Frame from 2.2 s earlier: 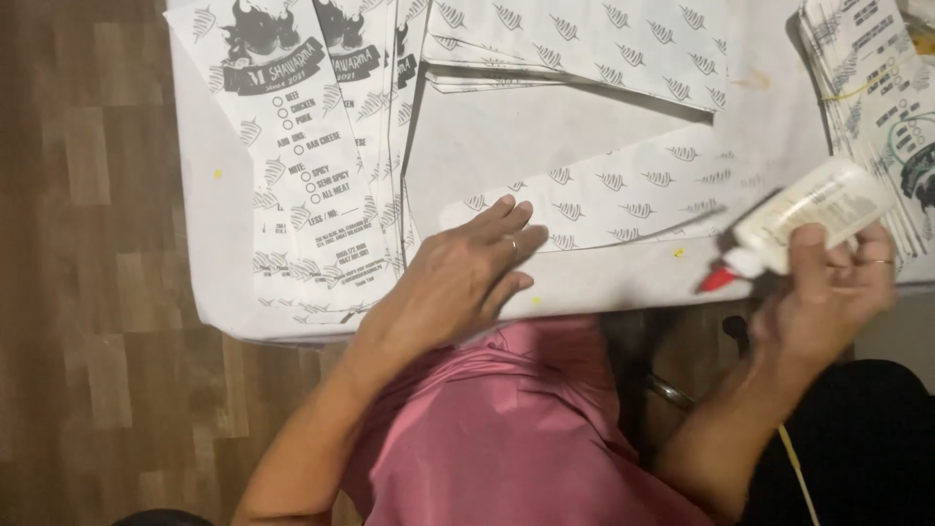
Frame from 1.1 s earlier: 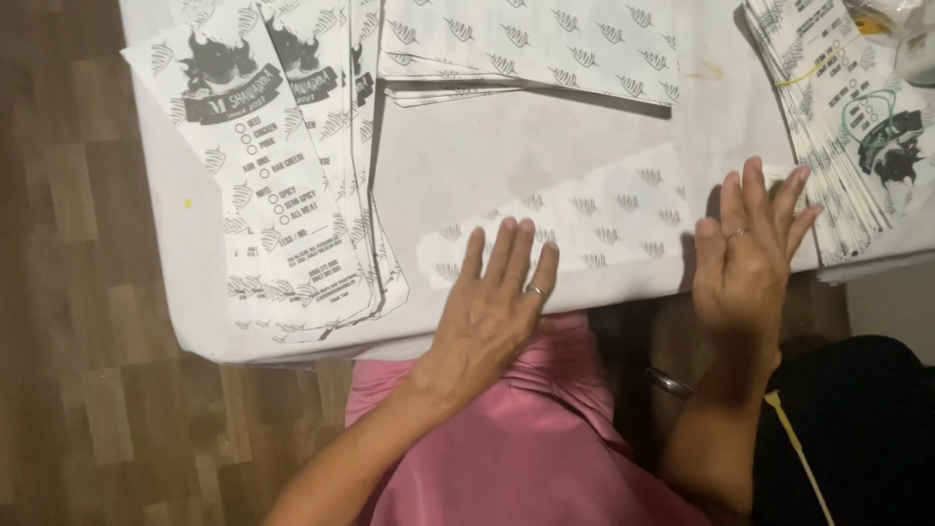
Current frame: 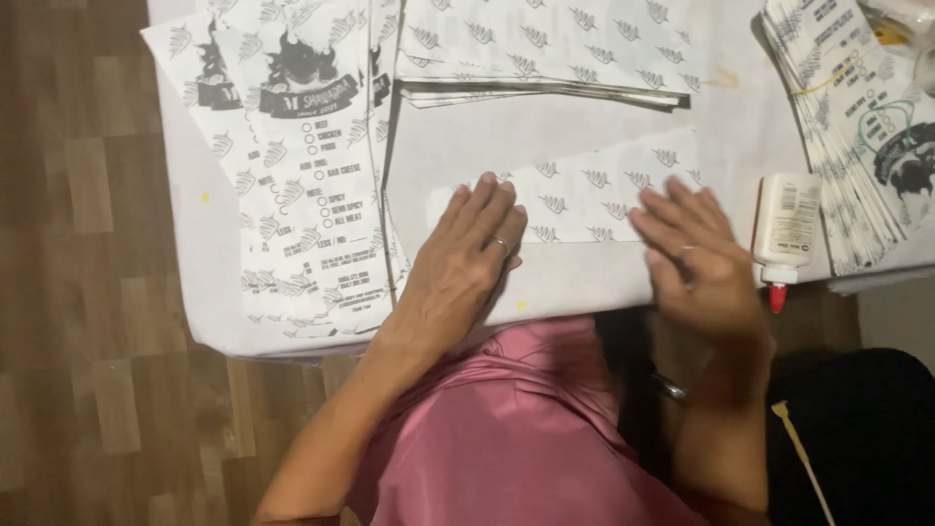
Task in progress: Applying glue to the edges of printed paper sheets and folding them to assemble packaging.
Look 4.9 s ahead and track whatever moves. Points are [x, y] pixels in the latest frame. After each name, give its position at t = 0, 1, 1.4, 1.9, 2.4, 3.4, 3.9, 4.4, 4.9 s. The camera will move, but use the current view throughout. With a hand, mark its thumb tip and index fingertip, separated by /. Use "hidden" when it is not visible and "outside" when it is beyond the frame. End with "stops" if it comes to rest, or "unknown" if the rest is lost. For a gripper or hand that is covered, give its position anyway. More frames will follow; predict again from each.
white glue bottle with red tip: [786, 231] [720, 254] [670, 255] [833, 266] [736, 252] [757, 233] [791, 247] stops
printed paper wrapper: [570, 197] [580, 207] [588, 204] [590, 201] [580, 199] [562, 208] [574, 206] stops
left hand: [520, 251]/[525, 211] [525, 223]/[507, 231] [519, 209]/[498, 218] [518, 203]/[502, 223] [507, 193]/[499, 206] [523, 274]/[512, 246] [530, 284]/[535, 241] [533, 278]/[534, 239] [535, 275]/[536, 249]
right hand: [645, 248]/[628, 217] [711, 254]/[739, 247] [655, 261]/[696, 259] [821, 263]/[879, 268] [726, 254]/[793, 221] [766, 228]/[790, 217] [612, 254]/[638, 206] [641, 286]/[676, 240] [646, 254]/[650, 242]

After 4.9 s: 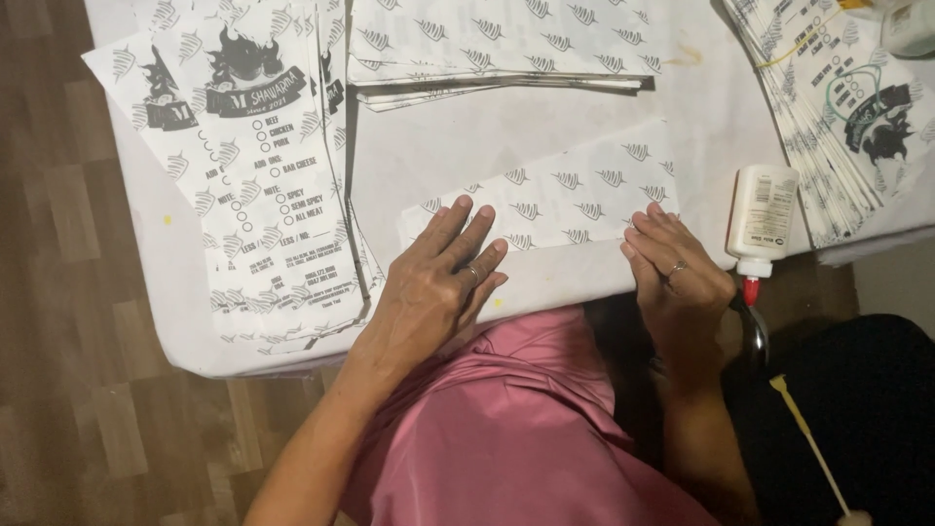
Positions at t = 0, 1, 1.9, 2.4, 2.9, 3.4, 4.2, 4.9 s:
white glue bottle with red tip: [761, 222] [761, 222] [759, 207] [808, 226] [817, 245] [801, 250] [737, 195] [749, 207]
printed paper wrapper: [544, 200] [487, 203] [269, 175] [269, 175] [269, 175] [269, 175] [269, 175] hidden
printed paper wrapper: hidden hidden [547, 195] [548, 195] [547, 189] [548, 184] [543, 186] [271, 174]
stack of leaf-patterned paper wrappers: [504, 44] [504, 44] [504, 44] [504, 44] [504, 44] [504, 44] [504, 44] [484, 30]
left hand: [509, 273]/[508, 246] [432, 282]/[411, 235] [501, 262]/[496, 226] [503, 257]/[502, 219] [491, 251]/[497, 229] [492, 223]/[474, 237] [487, 238]/[487, 236] [205, 278]/[194, 261]
right hand: [621, 243]/[624, 230] [690, 119]/[691, 96] [721, 209]/[738, 191] [785, 218]/[822, 204] [795, 242]/[849, 225] [782, 247]/[841, 201] [735, 153]/[754, 136] [548, 79]/[546, 81]

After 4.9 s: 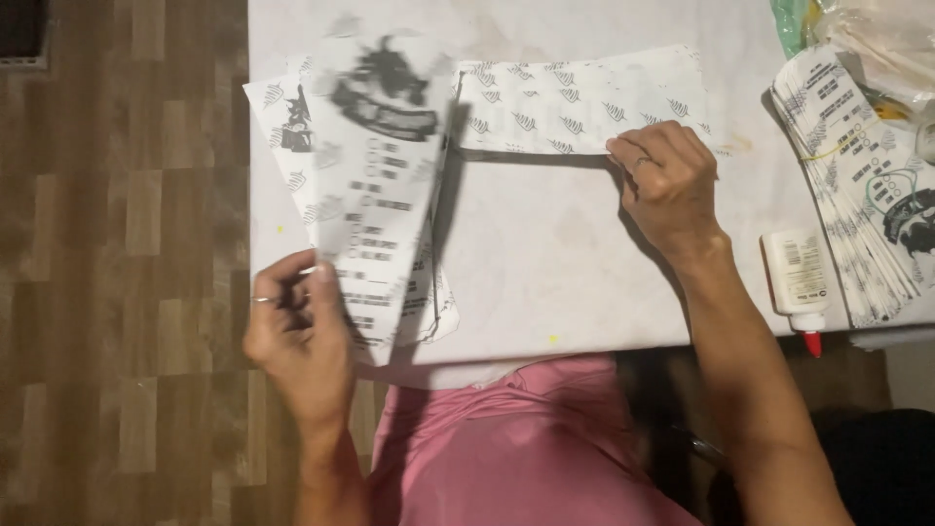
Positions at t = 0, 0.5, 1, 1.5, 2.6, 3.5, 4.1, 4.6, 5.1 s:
printed paper wrapper: [377, 197] [361, 195] [342, 170] [386, 153] [358, 185] [371, 173] [371, 173] [371, 173] [390, 184]
stack of leaf-patterned paper wrappers: [581, 107] [581, 108] [577, 104] [572, 103] [591, 101] [592, 103] [617, 143] [609, 169] [605, 173]
stack of logo-printed paper wrappers: [358, 197] [358, 197] [358, 197] [358, 197] [358, 197] [358, 197] [358, 197] [358, 197] [378, 190]
left hand: [320, 276]/[313, 260] [317, 260]/[314, 254] [306, 252]/[300, 245] [356, 232]/[358, 220] [393, 222]/[280, 199] [546, 169]/[536, 94] [620, 206]/[556, 160] [358, 178]/[285, 152] [390, 205]/[311, 214]
right hand: [615, 148]/[614, 149] [620, 144]/[623, 153] [618, 145]/[619, 153] [599, 145]/[617, 117] [643, 127]/[666, 132] [632, 168]/[612, 163] [625, 168]/[616, 179] [589, 198]/[618, 167] [594, 200]/[620, 169]

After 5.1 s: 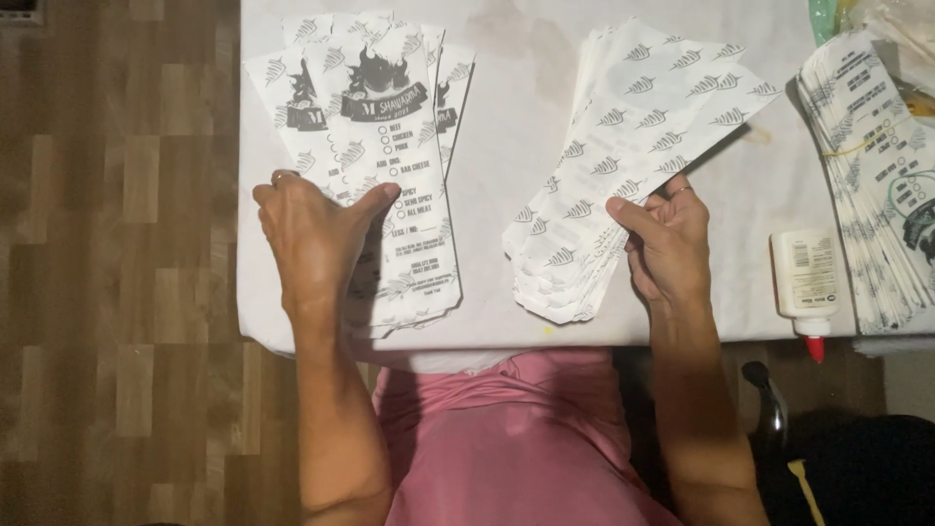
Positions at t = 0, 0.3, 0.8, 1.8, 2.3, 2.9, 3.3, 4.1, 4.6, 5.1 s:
stack of leaf-patterned paper wrappers: [621, 168] [627, 168] [631, 173] [457, 150] [418, 174] [412, 153] [431, 167] [371, 153] [354, 148] [375, 182]
stack of logo-printed paper wrappers: [380, 175] [387, 177] [271, 151] [358, 172] [395, 185] [389, 163] [423, 175] [363, 163] [347, 158] [310, 183]
left hand: [392, 191]/[310, 197] [400, 200]/[324, 188] [261, 45]/[247, 55] [300, 128]/[338, 201] [405, 194]/[338, 186] [407, 210]/[339, 157] [420, 227]/[369, 181] [339, 200]/[288, 146] [342, 192]/[250, 98] [535, 239]/[517, 177]
right hand: [607, 196]/[636, 164] [613, 198]/[641, 162] [623, 206]/[647, 170] [481, 184]/[524, 124] [429, 225]/[493, 173] [418, 206]/[503, 155] [442, 216]/[510, 174] [581, 275]/[588, 229] [609, 283]/[617, 245] [557, 316]/[553, 282]

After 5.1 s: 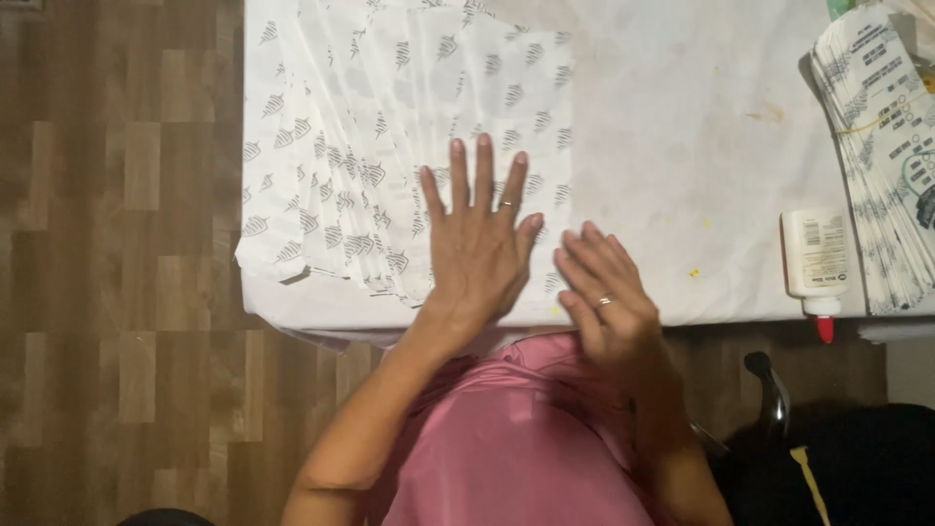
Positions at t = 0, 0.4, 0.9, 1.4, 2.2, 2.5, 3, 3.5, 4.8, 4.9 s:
stack of leaf-patterned paper wrappers: [380, 153] [391, 150] [410, 143] stops
leaf-patterned paper wrapper: [526, 161] [560, 154] [590, 166] [590, 164] [696, 162] [706, 159] [706, 173] [706, 173] [722, 165] [725, 165]
leaf-patterned paper wrapper: hidden hidden hidden hidden [556, 152] [577, 168] [600, 162] [601, 163] [616, 170] [630, 166]
left hand: [541, 214]/[523, 150] [577, 235]/[558, 159] [581, 305]/[584, 297] [591, 299]/[586, 298] [600, 293]/[582, 247] [622, 303]/[627, 262] [605, 312]/[602, 287] [605, 300]/[596, 296] [619, 295]/[616, 263] [633, 291]/[630, 257]
right hand: [564, 290]/[560, 255] [595, 308]/[611, 249] [604, 317]/[592, 294] [605, 301]/[609, 295] [671, 296]/[674, 268] [670, 299]/[670, 274] [612, 310]/[607, 288] [615, 295]/[616, 295] [697, 299]/[702, 276] [695, 299]/[703, 274]

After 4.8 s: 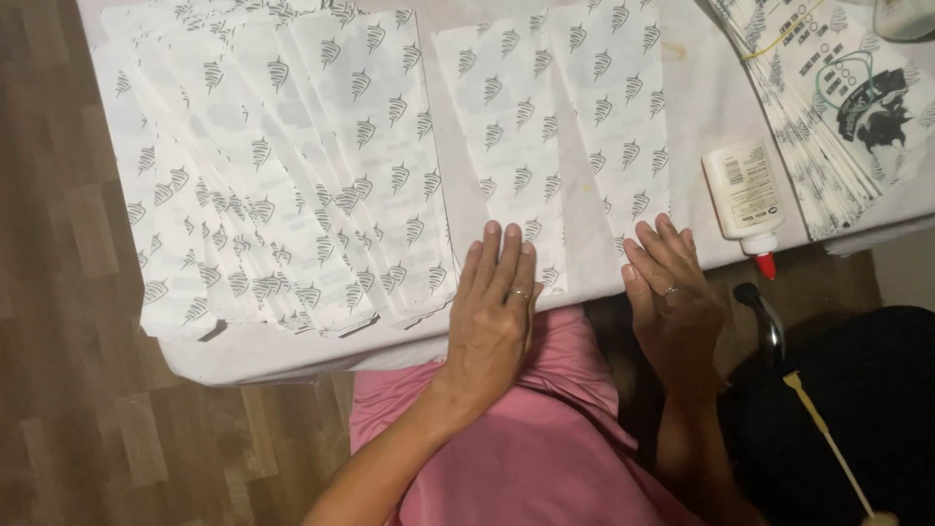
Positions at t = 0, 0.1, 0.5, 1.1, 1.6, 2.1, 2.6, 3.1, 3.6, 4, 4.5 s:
stack of leaf-patterned paper wrappers: [278, 175] [278, 175] [278, 175] [278, 175] [278, 175] [278, 175] [278, 175] [278, 175] [278, 175] [278, 175] [206, 196]
leaf-patterned paper wrapper: [618, 124] [621, 124] [635, 126] stops
leaf-patterned paper wrapper: [508, 153] [523, 145] [565, 143] stops
leaf-patterned paper wrapper: hidden hidden hidden hidden [450, 152] [477, 156] [474, 158] [476, 155] [489, 157] stops
left hand: [542, 280]/[532, 248] [557, 273]/[546, 239] [600, 268]/[585, 233] [600, 276]/[587, 231] [498, 261]/[488, 221] [511, 309]/[502, 281] [511, 307]/[506, 298] [499, 294]/[505, 285] [455, 282]/[461, 244] [485, 289]/[448, 242] [392, 280]/[375, 245]
right hand: [626, 265]/[627, 241] [625, 266]/[627, 239] [630, 261]/[632, 238] [641, 259]/[649, 232] [551, 285]/[552, 245] [509, 317]/[504, 280] [526, 308]/[517, 292] [533, 284]/[528, 287] [535, 295]/[507, 276] [540, 297]/[508, 264] [476, 308]/[459, 280]

